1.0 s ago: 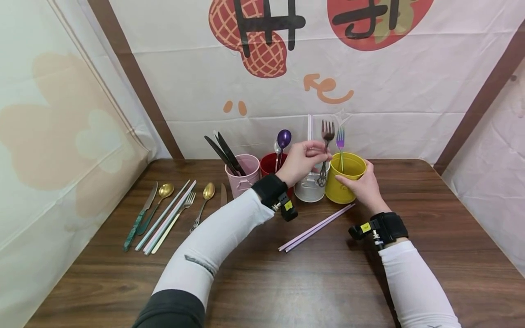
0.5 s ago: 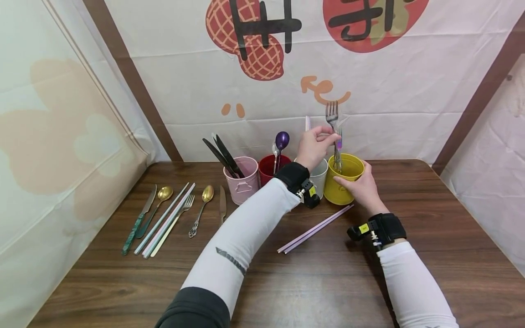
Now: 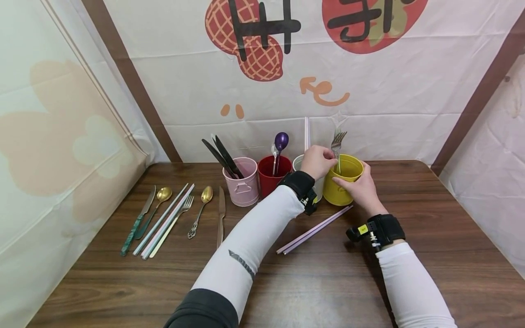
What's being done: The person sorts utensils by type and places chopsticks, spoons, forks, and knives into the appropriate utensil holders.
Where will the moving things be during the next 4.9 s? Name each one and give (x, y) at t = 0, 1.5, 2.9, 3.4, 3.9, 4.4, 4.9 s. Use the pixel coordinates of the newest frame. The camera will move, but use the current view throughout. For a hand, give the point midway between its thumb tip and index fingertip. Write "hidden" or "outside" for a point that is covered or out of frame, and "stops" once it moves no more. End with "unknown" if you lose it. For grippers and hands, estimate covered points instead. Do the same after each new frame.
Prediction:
pink chopstick: (313, 230) (313, 230) (311, 223) (305, 221) (277, 208) (276, 170) (271, 121)
left hand: (325, 159) (308, 202) (293, 229) (282, 226) (261, 213) (265, 177) (269, 132)
right hand: (336, 170) (335, 170) (347, 158) (328, 154) (311, 163) (306, 164) (305, 163)

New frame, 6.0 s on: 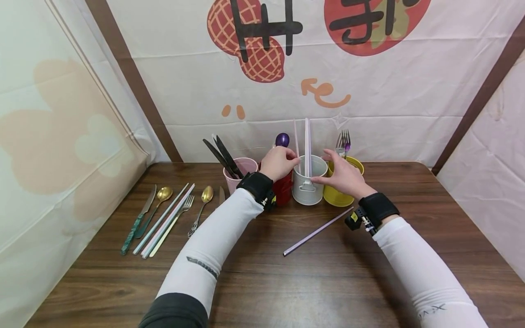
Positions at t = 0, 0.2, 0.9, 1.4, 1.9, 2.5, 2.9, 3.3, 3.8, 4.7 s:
pink chopstick: (298, 155) (296, 152) (310, 153) (310, 153) hidden hidden hidden hidden hidden hidden
lavender chopstick: (318, 231) (318, 231) (318, 231) (318, 231) (318, 231) (317, 230) (309, 234) (295, 225) (280, 203) (283, 111)
left hand: (288, 160) (287, 158) (288, 172) (299, 205) (309, 230) (302, 233) (292, 235) (276, 226) (263, 207) (279, 122)

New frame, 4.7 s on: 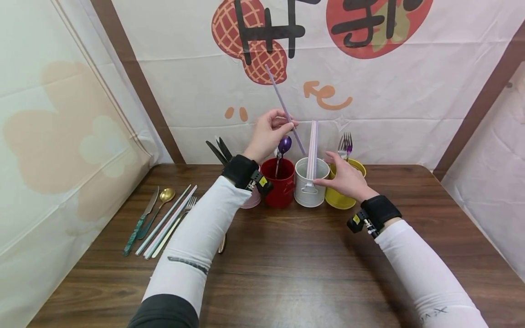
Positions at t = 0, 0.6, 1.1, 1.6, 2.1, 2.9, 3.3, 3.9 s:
lavender chopstick: (286, 113) (300, 146) (310, 156) (311, 154) hidden hidden hidden hidden
copper table knife: (222, 244) (222, 244) (222, 244) (222, 244) (222, 244) (222, 244) (222, 244) (222, 220)
left hand: (283, 124) (290, 157) (295, 166) (287, 164) (271, 168) (215, 206) (212, 220) (211, 223)

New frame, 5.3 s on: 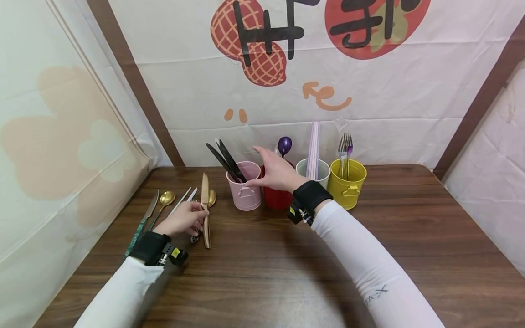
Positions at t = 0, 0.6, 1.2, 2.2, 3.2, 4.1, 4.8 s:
copper table knife: (205, 210) (170, 160) (190, 134) (225, 159) (231, 161) stops
left hand: (198, 215) (171, 174) (192, 146) (221, 172) (215, 170) (185, 177) (198, 210)

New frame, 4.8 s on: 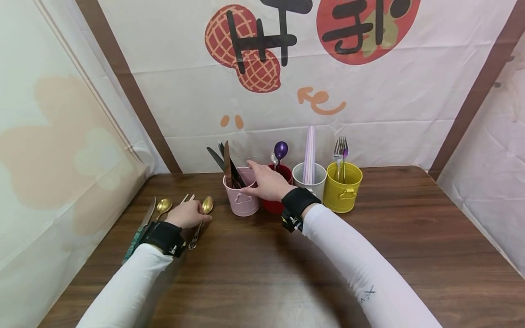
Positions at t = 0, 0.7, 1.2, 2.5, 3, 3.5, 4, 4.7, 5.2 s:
gold spoon with ornate silver handle: (201, 221) (201, 221) (198, 221) (214, 154) (252, 164) (263, 172) (264, 174) (275, 174) (275, 174)
left hand: (196, 217) (194, 220) (193, 219) (206, 151) (239, 157) (252, 172) (253, 175) (242, 174) (185, 196)
right hand: (234, 176) (256, 163) (269, 166) (270, 171) stops

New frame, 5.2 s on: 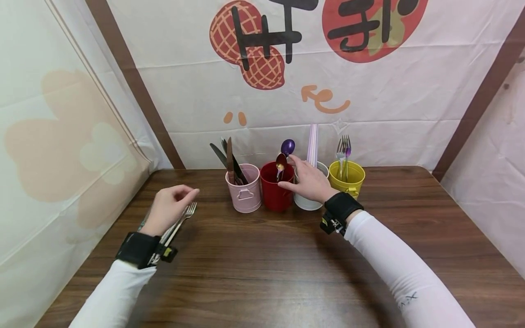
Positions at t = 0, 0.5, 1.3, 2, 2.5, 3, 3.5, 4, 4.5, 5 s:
knife with teal handle: (143, 223) (143, 223) (146, 222) (143, 217) (144, 169) (172, 149) (212, 152) (226, 162) (230, 167) (232, 165)
left hand: (187, 192) (137, 208) (134, 223) (133, 220) (135, 171) (176, 156) (210, 158) (224, 170) (227, 174) (228, 177)
right hand: (273, 169) (274, 169) (273, 169) (265, 157) (242, 164) (240, 169) stops

